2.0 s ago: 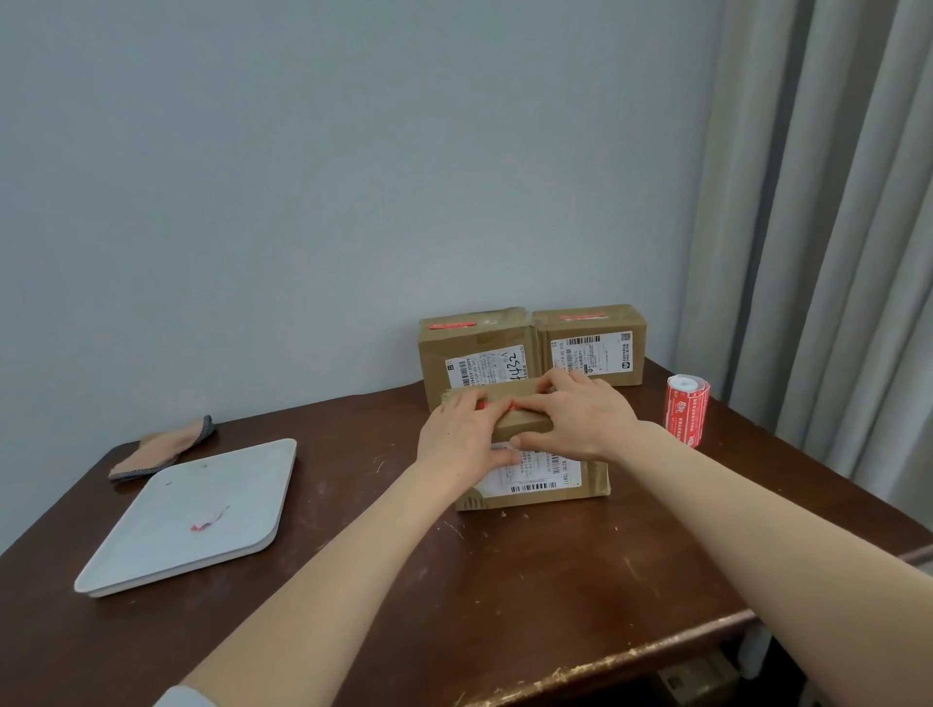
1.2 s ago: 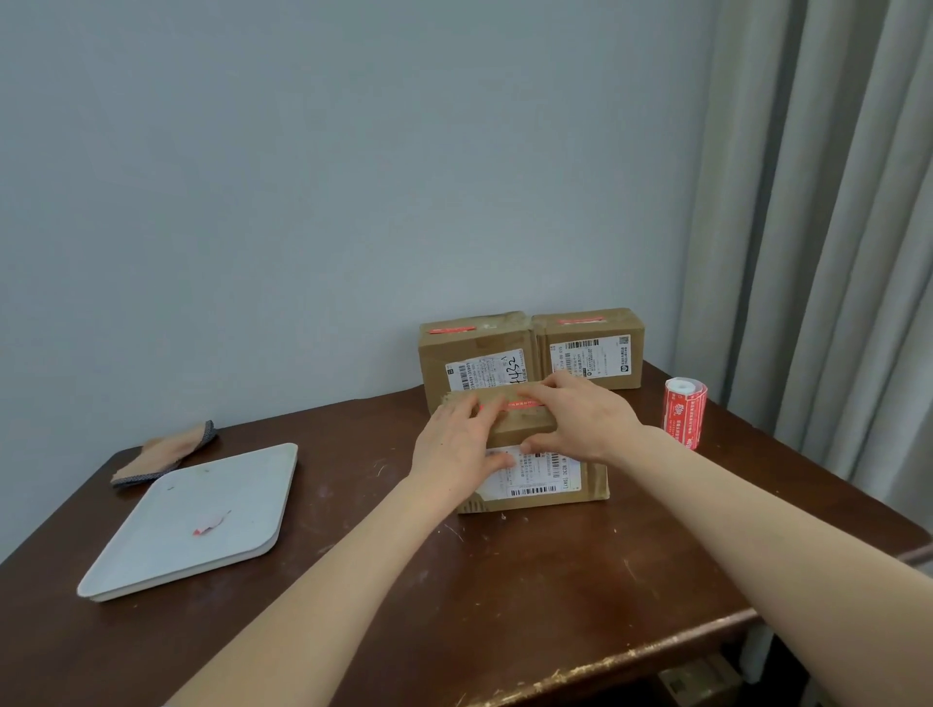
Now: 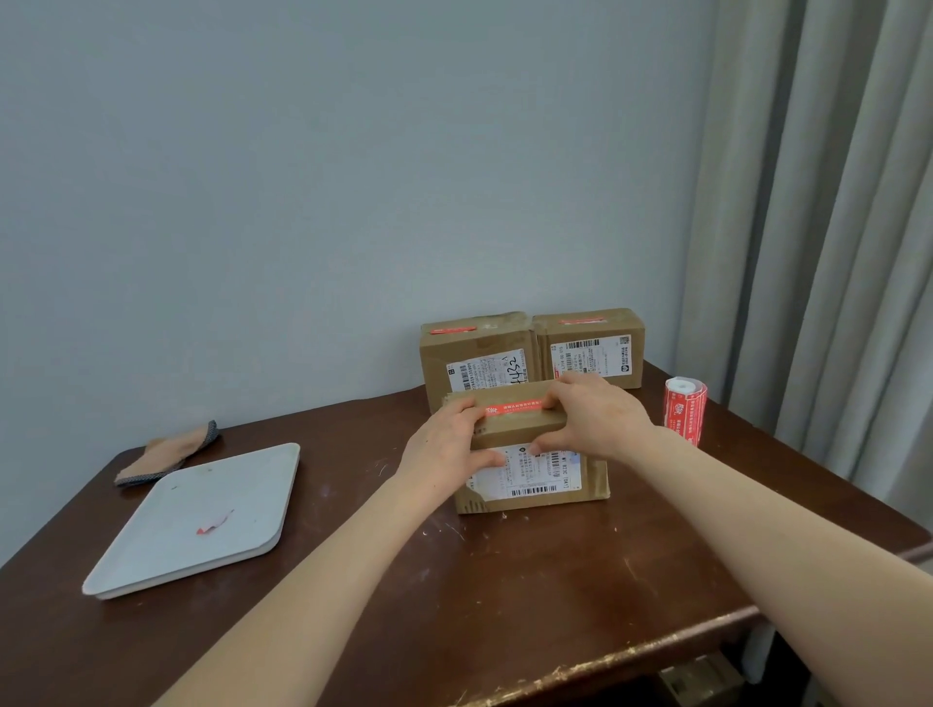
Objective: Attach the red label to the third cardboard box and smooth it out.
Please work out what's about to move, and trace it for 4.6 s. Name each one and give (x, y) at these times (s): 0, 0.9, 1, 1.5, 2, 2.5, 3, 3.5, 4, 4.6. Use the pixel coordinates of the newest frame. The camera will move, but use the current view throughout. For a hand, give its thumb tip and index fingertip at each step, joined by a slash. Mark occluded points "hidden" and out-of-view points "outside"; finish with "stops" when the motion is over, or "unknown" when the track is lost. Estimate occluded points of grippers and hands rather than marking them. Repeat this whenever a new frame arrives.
brown cardboard box: (528, 448) (521, 416) (516, 400) (505, 393) (499, 411) (508, 431) (516, 439) (517, 446) (513, 427) (515, 423)
red label sticker: (518, 407) hidden hidden hidden (484, 426) (490, 431) (496, 428) (488, 435) (486, 387) (504, 386)
left hand: (508, 451)/(486, 398) (462, 392)/(443, 388) (450, 372)/(432, 378) (437, 373)/(447, 356) (437, 366)/(431, 383) (438, 387)/(441, 388) (465, 408)/(441, 380) (452, 429)/(438, 395) (468, 374)/(454, 345) (482, 371)/(472, 355)
right hand: (523, 448)/(543, 406) (536, 377)/(555, 354) (548, 356)/(565, 337) (566, 353)/(577, 348) (544, 359)/(552, 377) (557, 375)/(569, 393) (539, 371)/(563, 350) (504, 436)/(517, 378) (494, 396)/(524, 381) (514, 405)/(535, 377)

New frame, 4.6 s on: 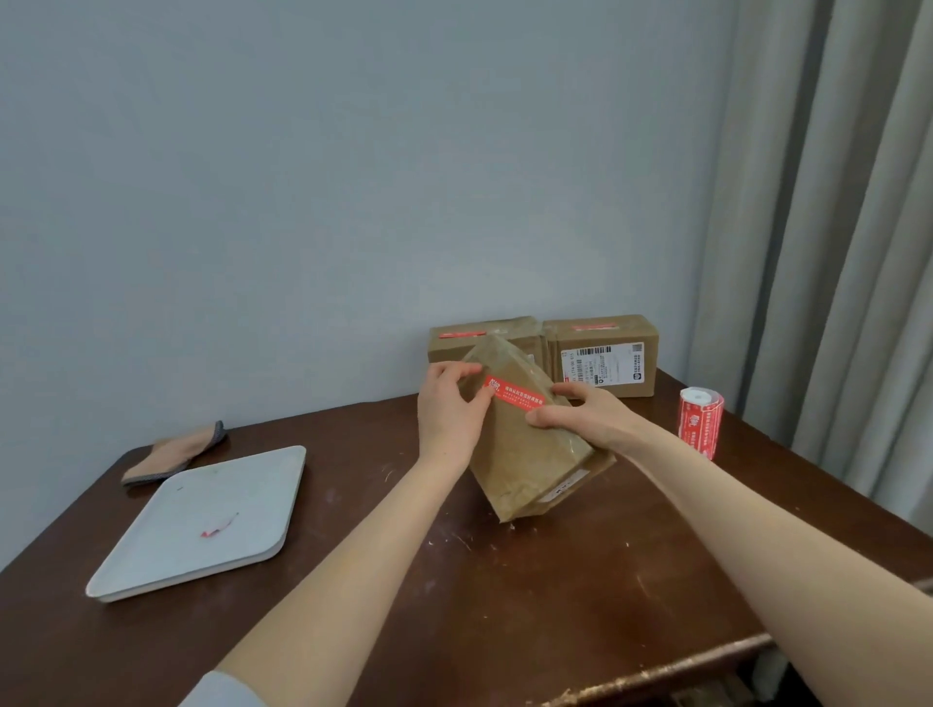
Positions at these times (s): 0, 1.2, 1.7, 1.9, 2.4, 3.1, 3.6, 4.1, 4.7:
left hand: (493, 380)/(482, 363) (501, 380)/(494, 370) (505, 384)/(497, 375) (500, 380)/(495, 370) (495, 374)/(497, 379) (497, 375)/(495, 377) (507, 382)/(502, 383) (506, 383)/(504, 385) (515, 387)/(502, 379)
right hand: (524, 415)/(546, 387) (533, 430)/(550, 394) (536, 427)/(552, 394) (536, 427)/(551, 393) (536, 429)/(550, 393) (536, 429)/(551, 394) (541, 435)/(552, 393) stops

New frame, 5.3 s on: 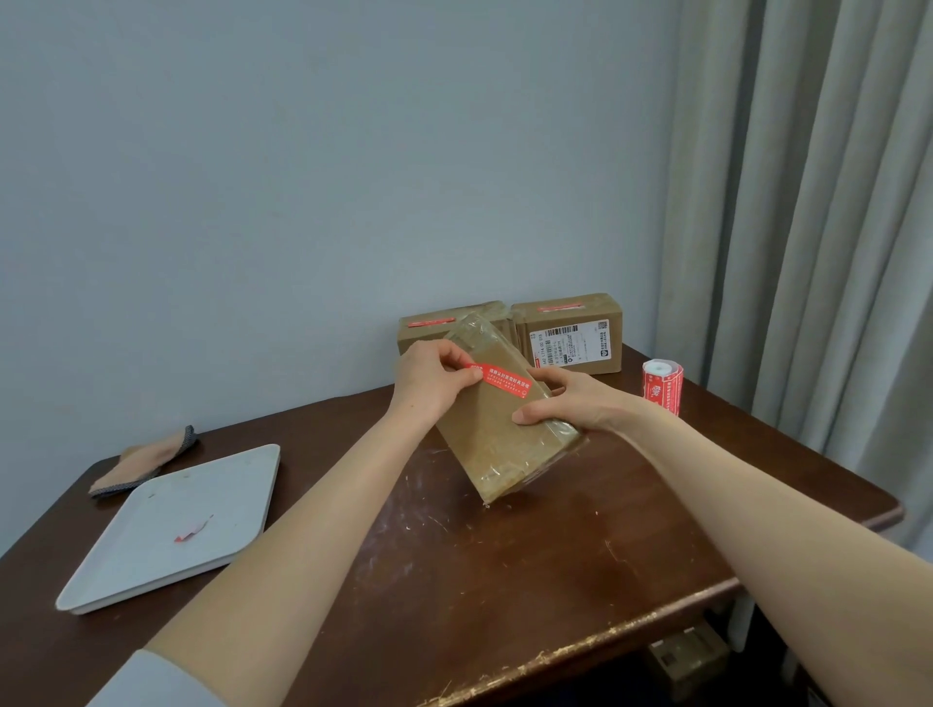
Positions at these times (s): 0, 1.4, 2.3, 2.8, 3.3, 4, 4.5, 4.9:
brown cardboard box: (503, 413) (502, 414) (499, 414) (497, 416) (484, 426) (512, 426) stops
red label sticker: (501, 380) (498, 382) (495, 383) (491, 382) (454, 329) (480, 343) (489, 347) (489, 343)
left hand: (483, 368)/(476, 367) (478, 366)/(476, 368) (477, 367)/(474, 370) (472, 368)/(471, 367) (428, 323)/(428, 324) (457, 339)/(462, 340) (474, 346)/(475, 346) (474, 336)/(477, 344)
right hand: (511, 418)/(520, 374) (510, 419)/(518, 374) (508, 418)/(517, 370) (506, 418)/(512, 371) (505, 437)/(500, 346) (501, 318)/(516, 350) (509, 336)/(513, 346) (508, 330)/(511, 342)

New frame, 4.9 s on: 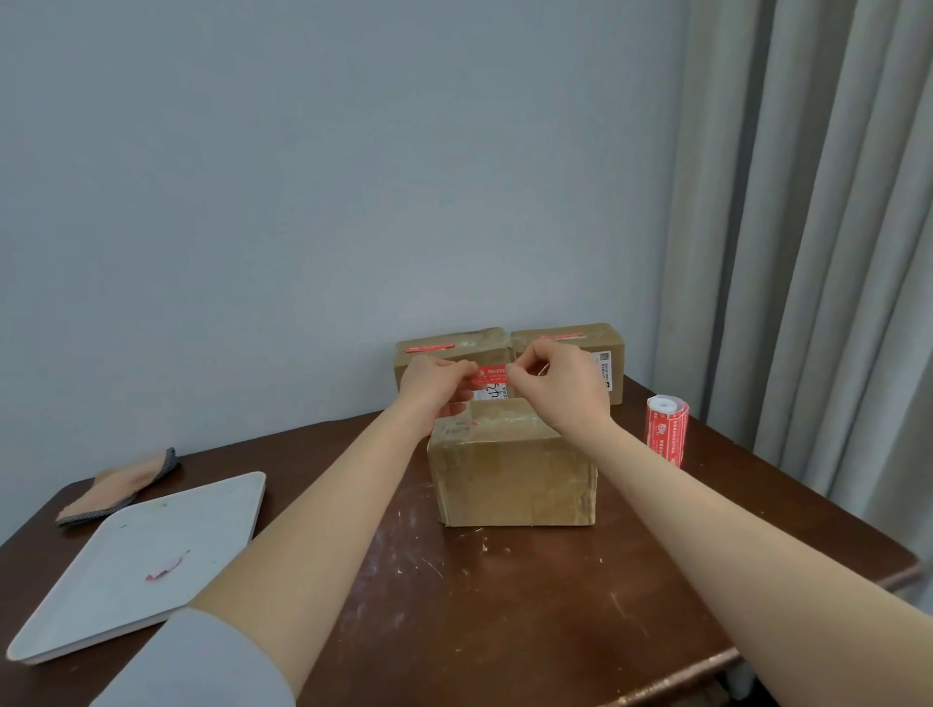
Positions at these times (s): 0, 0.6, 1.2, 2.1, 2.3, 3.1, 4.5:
red label sticker: (491, 376) (519, 394) (511, 393) (509, 410) (510, 415) (506, 424) (510, 423)
left hand: (475, 368)/(479, 376) (464, 414)/(476, 416) (487, 390)/(489, 402) (490, 403)/(478, 393) (491, 403)/(471, 386) (479, 412)/(472, 394) (508, 426)/(512, 415)
right hand: (512, 364)/(515, 378) (540, 390)/(546, 396) (533, 387)/(536, 396) (533, 402)/(553, 414) (534, 408)/(555, 411) (538, 412)/(554, 405) (525, 410)/(552, 404)

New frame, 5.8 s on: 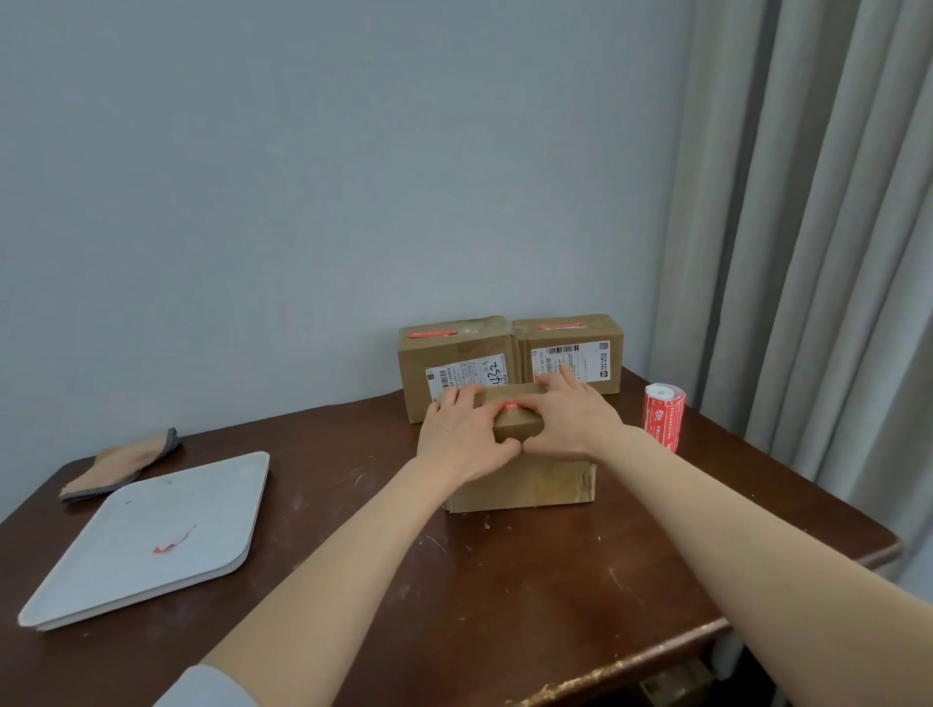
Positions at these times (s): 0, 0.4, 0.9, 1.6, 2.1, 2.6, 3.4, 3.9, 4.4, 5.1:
left hand: (515, 434)/(508, 394) (511, 439)/(488, 393) (516, 442)/(516, 395) (511, 441)/(500, 398) (504, 441)/(484, 398) (516, 451)/(509, 390) (508, 452)/(492, 393) (519, 445)/(510, 392) (506, 445)/(489, 397) (523, 447)/(511, 390)
right hand: (521, 439)/(510, 396) (515, 452)/(538, 404) (519, 444)/(507, 395) (519, 450)/(533, 407) (525, 452)/(549, 404) (506, 452)/(508, 393) (515, 454)/(539, 406) (508, 449)/(511, 396) (520, 444)/(539, 399) (509, 451)/(517, 396)

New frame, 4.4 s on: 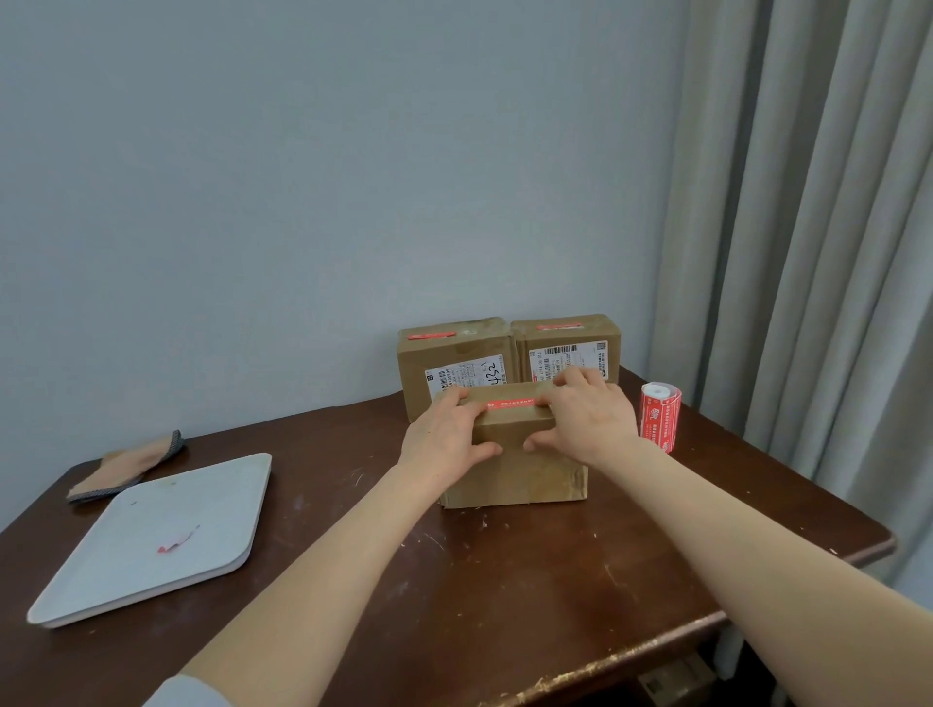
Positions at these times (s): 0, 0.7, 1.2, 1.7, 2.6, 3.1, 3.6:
brown cardboard box: (513, 446) (513, 446) (513, 446) (513, 446) (482, 421) (386, 392) (328, 385)
red label sticker: (510, 404) (510, 404) (510, 404) (510, 404) (482, 393) (385, 378) (325, 364)
left hand: (503, 443)/(486, 396) (520, 446)/(508, 389) (500, 439)/(487, 398) (500, 440)/(483, 399) (408, 393)/(415, 401) (337, 372)/(309, 379) (277, 363)/(258, 380)
right hand: (517, 442)/(536, 398) (506, 449)/(514, 395) (516, 442)/(538, 399) (514, 441)/(535, 398) (534, 408)/(537, 397) (414, 367)/(456, 371) (391, 370)/(374, 362)

